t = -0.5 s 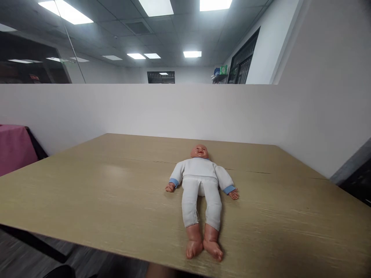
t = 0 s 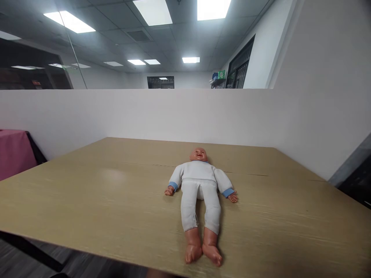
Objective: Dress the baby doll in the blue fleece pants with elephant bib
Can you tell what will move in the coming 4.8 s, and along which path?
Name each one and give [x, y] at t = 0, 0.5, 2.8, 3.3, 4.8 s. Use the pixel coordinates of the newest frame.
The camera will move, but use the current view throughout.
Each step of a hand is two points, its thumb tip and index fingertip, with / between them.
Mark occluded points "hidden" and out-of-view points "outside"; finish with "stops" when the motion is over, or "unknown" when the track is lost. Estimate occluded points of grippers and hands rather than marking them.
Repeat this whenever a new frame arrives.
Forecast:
blue fleece pants with elephant bib: hidden [229, 236] [209, 171] [209, 165] [200, 214]

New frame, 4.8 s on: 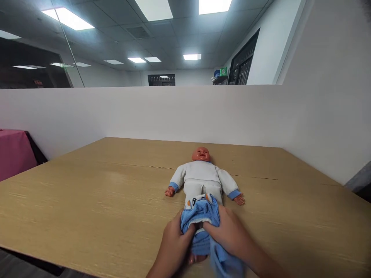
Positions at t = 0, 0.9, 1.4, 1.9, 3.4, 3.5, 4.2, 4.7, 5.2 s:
baby doll with white cloth body: [203, 184] [203, 181] [202, 182] [202, 179] [206, 172] stops
blue fleece pants with elephant bib: [204, 225] [197, 240] [198, 244] [198, 215] [220, 216] [222, 215] [220, 215] [219, 213] [216, 210]
left hand: [195, 221]/[197, 215] [186, 252]/[188, 235] [185, 272]/[190, 237] [182, 213]/[183, 209] [210, 218]/[218, 212] [211, 216]/[217, 211] [210, 215]/[217, 213] [203, 224]/[218, 220] [209, 226]/[221, 218]
right hand: [208, 221]/[205, 214] [202, 246]/[199, 227] [208, 250]/[200, 230] [203, 222]/[199, 203] [238, 202]/[224, 203] [237, 195]/[223, 197] [234, 206]/[220, 210] unknown

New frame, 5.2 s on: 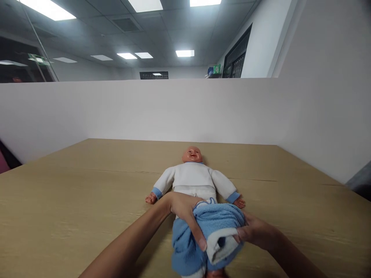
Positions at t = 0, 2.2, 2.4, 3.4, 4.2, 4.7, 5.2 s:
baby doll with white cloth body: [195, 188] [191, 190] [191, 190] [191, 188] [190, 194] stops
blue fleece pants with elephant bib: [208, 230] [207, 263] [210, 258] [199, 229] [191, 218] stops
left hand: [197, 260]/[213, 240] [203, 270]/[208, 227] [208, 272]/[210, 222] [177, 211]/[182, 203] [176, 182]/[177, 187] [168, 196]/[174, 195] [169, 189]/[171, 190]

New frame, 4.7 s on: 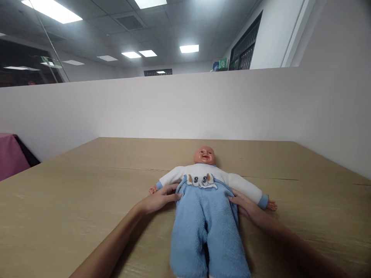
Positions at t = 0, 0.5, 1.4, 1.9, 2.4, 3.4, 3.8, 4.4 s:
blue fleece pants with elephant bib: [208, 219] [209, 218] [207, 214] stops
left hand: [183, 195]/[189, 194] [184, 187]/[185, 188] [185, 182]/[187, 183] [185, 180]/[186, 177] [183, 180]/[185, 178] [189, 184]/[190, 182] unknown

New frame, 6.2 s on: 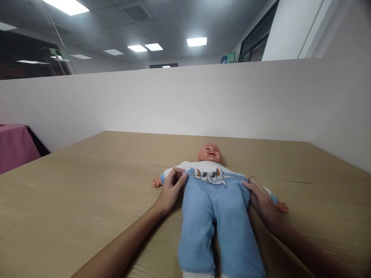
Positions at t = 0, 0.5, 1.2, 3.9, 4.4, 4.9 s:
baby doll with white cloth body: [213, 195] [213, 195] [212, 195] [207, 191] stops
blue fleece pants with elephant bib: [216, 214] [212, 213] [207, 205] [210, 209] [216, 207] [213, 209]
right hand: [243, 181]/[240, 184] [218, 161]/[217, 160] [181, 161]/[178, 155] [200, 164]/[205, 164] [204, 165]/[206, 164] unknown

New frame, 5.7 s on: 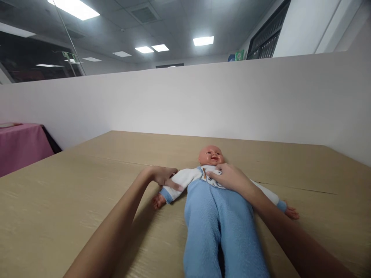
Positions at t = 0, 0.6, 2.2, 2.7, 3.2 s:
blue fleece pants with elephant bib: [219, 219] [219, 224] [220, 230] stops
left hand: [177, 192]/[179, 180] [212, 167]/[204, 161] [234, 171]/[228, 174] [225, 170]/[225, 167] [226, 172]/[226, 170]
right hand: [207, 172]/[215, 175] [264, 207]/[264, 191] [246, 175]/[241, 181] unknown

